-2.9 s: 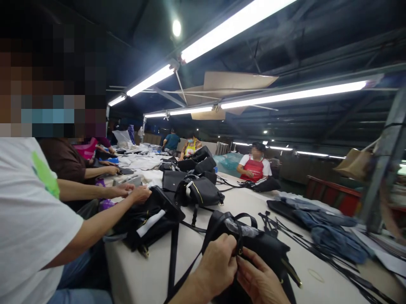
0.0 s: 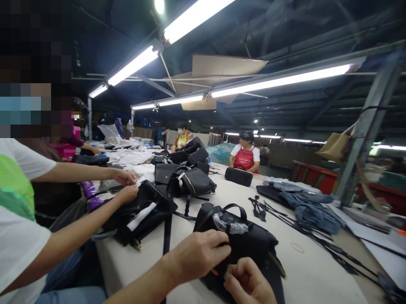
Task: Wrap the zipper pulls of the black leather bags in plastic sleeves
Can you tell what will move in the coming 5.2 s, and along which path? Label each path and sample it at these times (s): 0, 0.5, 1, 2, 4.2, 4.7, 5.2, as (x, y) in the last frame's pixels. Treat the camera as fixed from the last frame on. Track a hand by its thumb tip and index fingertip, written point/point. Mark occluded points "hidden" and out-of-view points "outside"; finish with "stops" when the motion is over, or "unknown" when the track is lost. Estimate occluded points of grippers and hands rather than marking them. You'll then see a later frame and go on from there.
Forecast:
black leather tag with strap: (220, 267) (215, 274) (220, 293) (219, 291) (219, 297) (213, 288) (211, 281)
translucent plastic sleeve: hidden hidden hidden outside hidden (226, 272) (220, 280)
left hand: (227, 258)/(229, 255) (229, 239)/(226, 241) (228, 244)/(231, 253) (229, 270)/(228, 267) (225, 284)/(221, 286) (223, 277)/(219, 280) (220, 270)/(218, 273)

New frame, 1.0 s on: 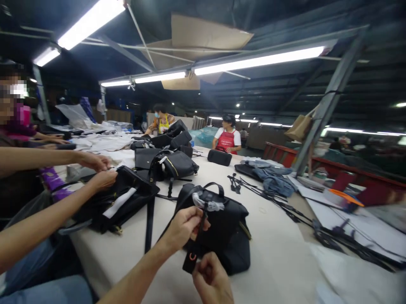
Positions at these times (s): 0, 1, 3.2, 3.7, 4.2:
black leather tag with strap: (193, 257) (193, 255) (191, 261) (186, 255) (184, 249)
translucent plastic sleeve: hidden outside hidden (197, 240) (192, 247)
left hand: (201, 216)/(204, 223) (202, 237)/(201, 235) (197, 249)/(193, 252) (194, 244)/(191, 247) (192, 239)/(191, 242)

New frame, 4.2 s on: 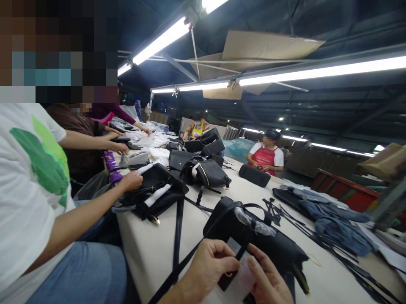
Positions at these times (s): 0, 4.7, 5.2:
black leather tag with strap: (229, 273) (254, 286) (245, 275)
translucent plastic sleeve: (240, 274) (259, 291) (247, 275)
left hand: (241, 266)/(238, 268) (260, 261)/(267, 289) (257, 303)/(248, 272)

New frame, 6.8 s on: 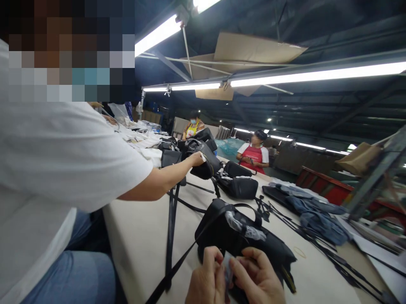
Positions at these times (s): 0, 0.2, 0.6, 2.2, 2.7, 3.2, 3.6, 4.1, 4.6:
black leather tag with strap: hidden hidden (233, 263) (241, 270) (239, 267) (236, 270) (235, 272) (232, 276) hidden
translucent plastic sleeve: (228, 269) (229, 266) (232, 261) (241, 269) (239, 265) (235, 270) (233, 271) (231, 268) (232, 281)
left hand: (224, 259)/(227, 266) (228, 265)/(236, 272) (236, 264)/(233, 271) (249, 273)/(241, 267) (247, 264)/(239, 266) (233, 270)/(238, 283) (227, 276)/(236, 281) (227, 269)/(231, 271) (235, 274)/(230, 279)
right hand: (231, 255)/(239, 256) (232, 253)/(240, 254) (237, 260)/(236, 256) unknown

